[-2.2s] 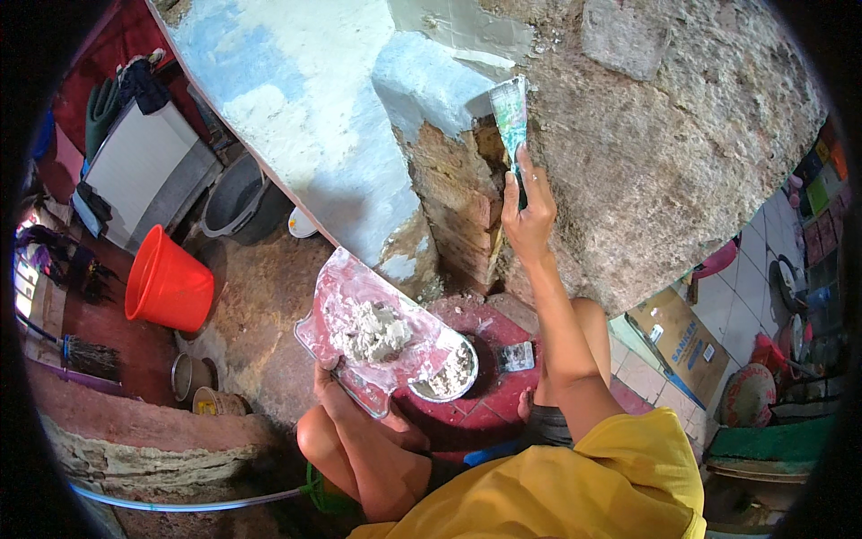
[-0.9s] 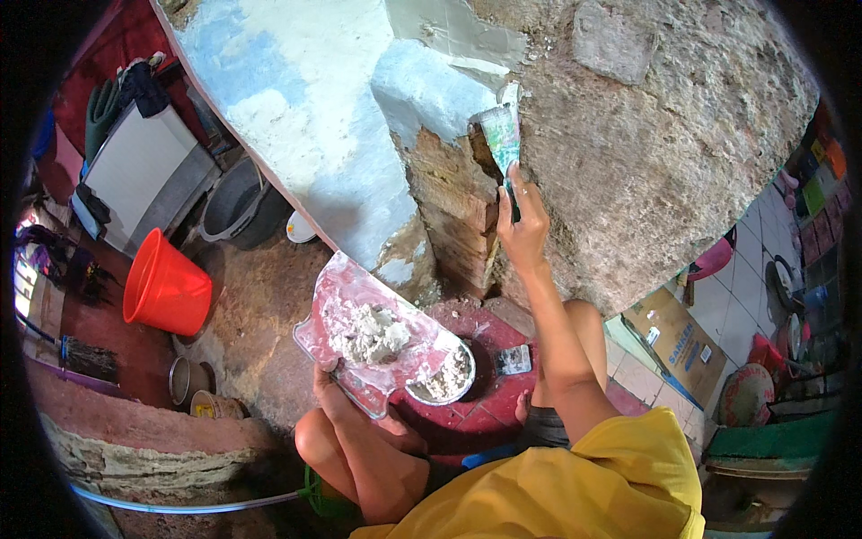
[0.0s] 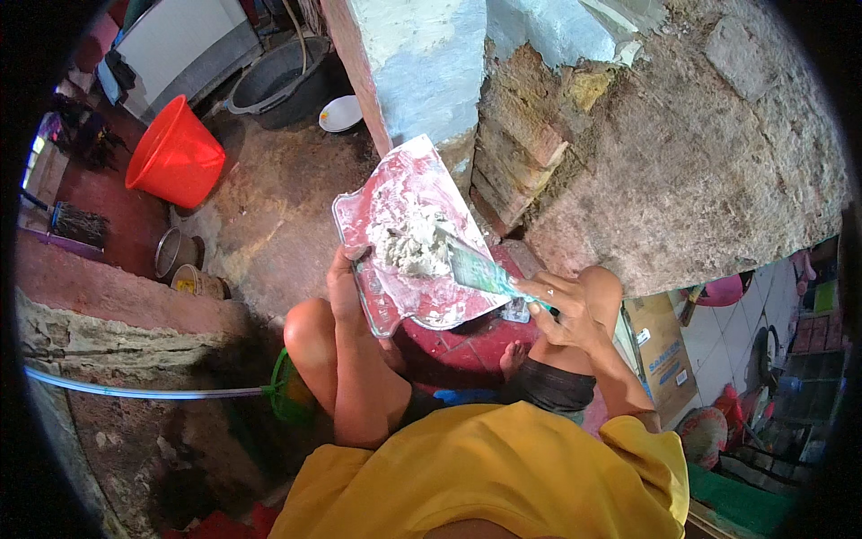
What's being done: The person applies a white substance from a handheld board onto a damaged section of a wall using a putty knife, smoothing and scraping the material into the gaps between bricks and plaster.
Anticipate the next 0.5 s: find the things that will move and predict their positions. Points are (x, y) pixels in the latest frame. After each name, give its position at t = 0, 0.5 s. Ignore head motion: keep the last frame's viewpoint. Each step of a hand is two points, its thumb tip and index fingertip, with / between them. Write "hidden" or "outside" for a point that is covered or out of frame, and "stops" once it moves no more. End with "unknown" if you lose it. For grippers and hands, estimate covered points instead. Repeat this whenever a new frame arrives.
pink plastic board with white plaster: (415, 243) (391, 235)

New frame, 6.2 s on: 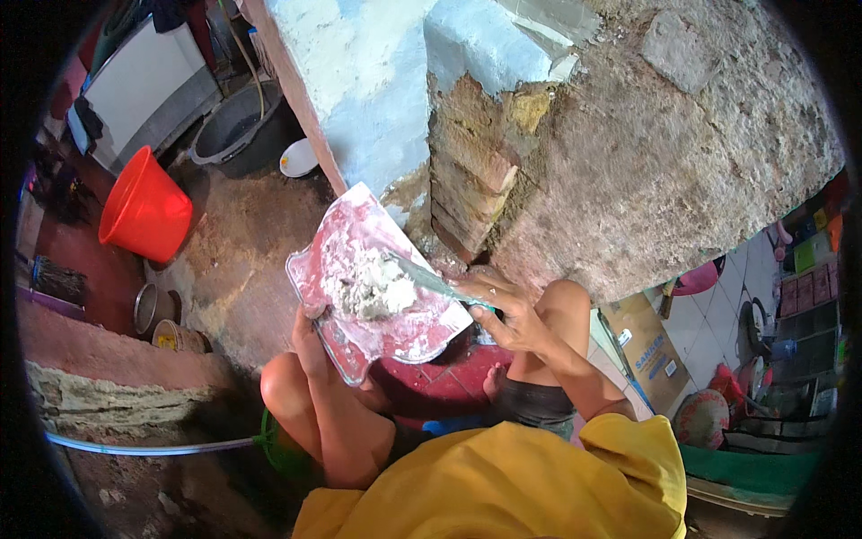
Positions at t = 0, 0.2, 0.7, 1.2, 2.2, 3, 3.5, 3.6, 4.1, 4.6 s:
putty knife with teal handle: (442, 286) (465, 302) (625, 115) (612, 66) (609, 55) (605, 53) (614, 42) (615, 36) (607, 51) (614, 43)
pink plastic board with white plaster: (372, 284) (360, 283) (350, 276) stops
left hand: (316, 299)/(337, 274) (308, 299)/(331, 273) (293, 301)/(308, 272) (298, 300)/(318, 273) stops
right hand: (471, 310)/(456, 287) (497, 319)/(478, 300) (684, 164)/(651, 123) (677, 62)/(614, 53) (653, 56)/(613, 43) (649, 56)/(609, 43) (651, 49)/(616, 33) (657, 40)/(620, 22) (644, 52)/(606, 43) (652, 49)/(614, 33)

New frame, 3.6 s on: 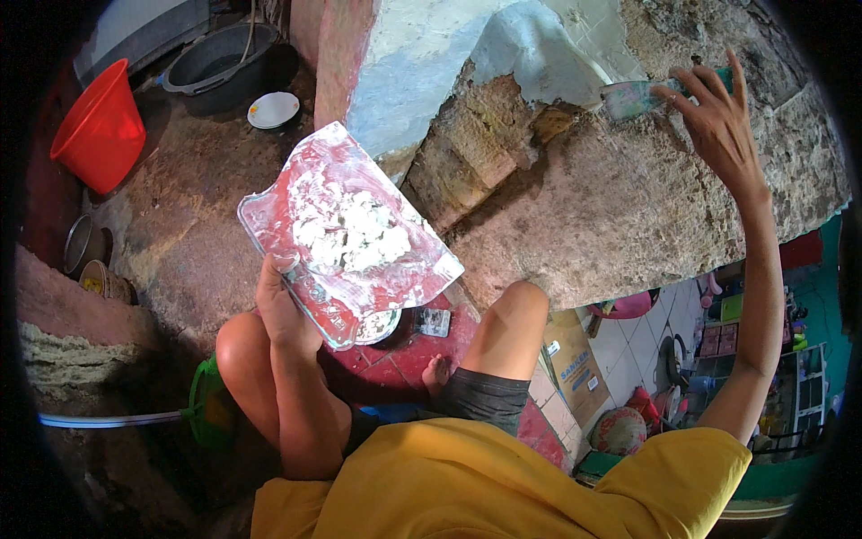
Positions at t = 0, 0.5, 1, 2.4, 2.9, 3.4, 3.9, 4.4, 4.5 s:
putty knife with teal handle: (653, 94) (644, 103) (651, 99) (642, 77) (641, 90) (656, 84) (633, 118) (646, 89) (645, 91)
right hand: (683, 109)/(663, 87) (671, 114)/(648, 98) (676, 114)/(656, 93) (672, 82)/(644, 71) (672, 95)/(644, 81) (687, 95)/(663, 75) (669, 126)/(641, 103) (685, 96)/(654, 74) (681, 97)/(652, 76)

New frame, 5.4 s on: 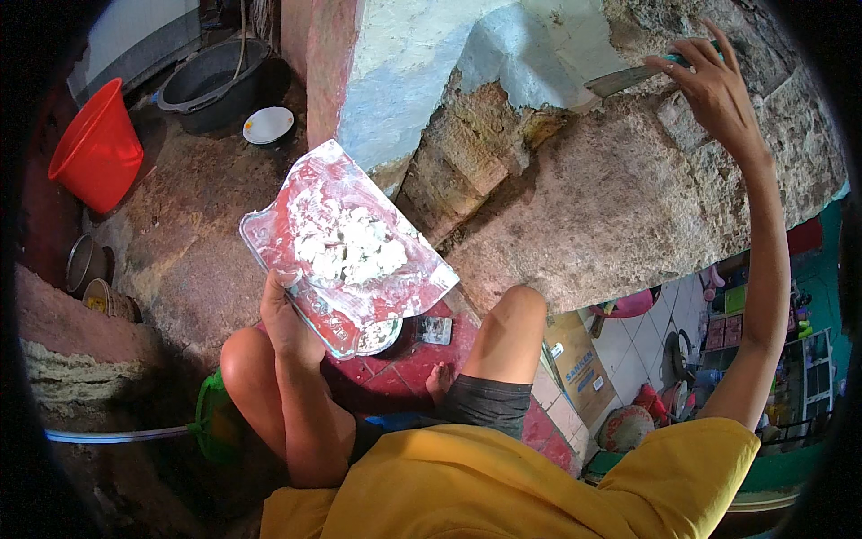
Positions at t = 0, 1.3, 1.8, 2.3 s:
putty knife with teal handle: (644, 71) (620, 94) (650, 98) (488, 251)
pink plastic board with white plaster: (342, 249) (342, 250) (348, 256) (367, 263)
left hand: (288, 269)/(309, 238) (288, 271)/(309, 238) (295, 273)/(320, 243) (297, 279)/(321, 252)
right hand: (686, 68)/(653, 53) (656, 98)/(627, 81) (709, 116)/(688, 88) (522, 263)/(504, 240)

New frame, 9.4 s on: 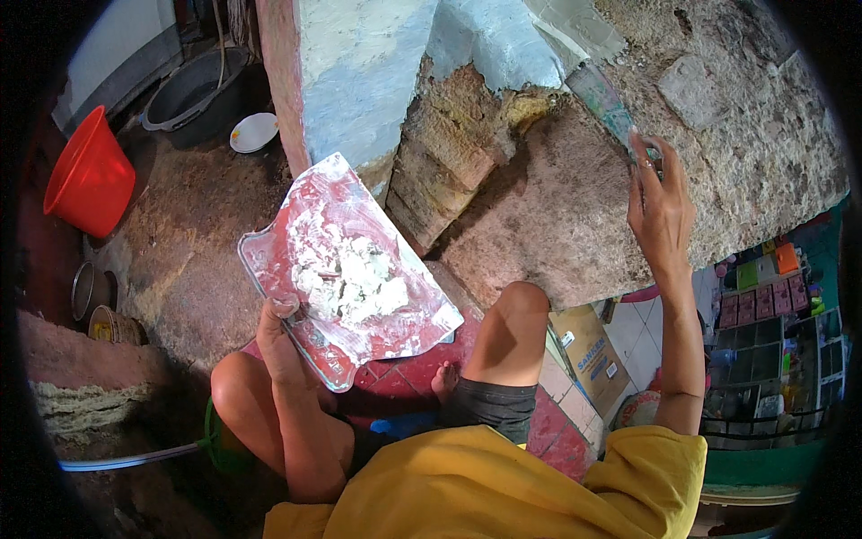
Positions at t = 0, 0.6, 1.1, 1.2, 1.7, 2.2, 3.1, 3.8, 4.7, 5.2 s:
putty knife with teal handle: (621, 115) (622, 116) (621, 118) (618, 118) (637, 103) (563, 153) (438, 275) (510, 324) (515, 301) (538, 287)
pink plastic board with white plaster: (342, 274) (343, 272) (343, 273) (342, 273) (341, 274) (342, 275) (352, 285) (364, 271) (380, 283) (397, 277)
left hand: (284, 302)/(301, 271) (285, 302)/(303, 270) (284, 303)/(304, 272) (283, 303)/(303, 271) (284, 304)/(302, 270) (281, 301)/(294, 280) (290, 294)/(315, 260) (316, 294)/(329, 268) (327, 292)/(347, 267) (333, 276)/(352, 259)

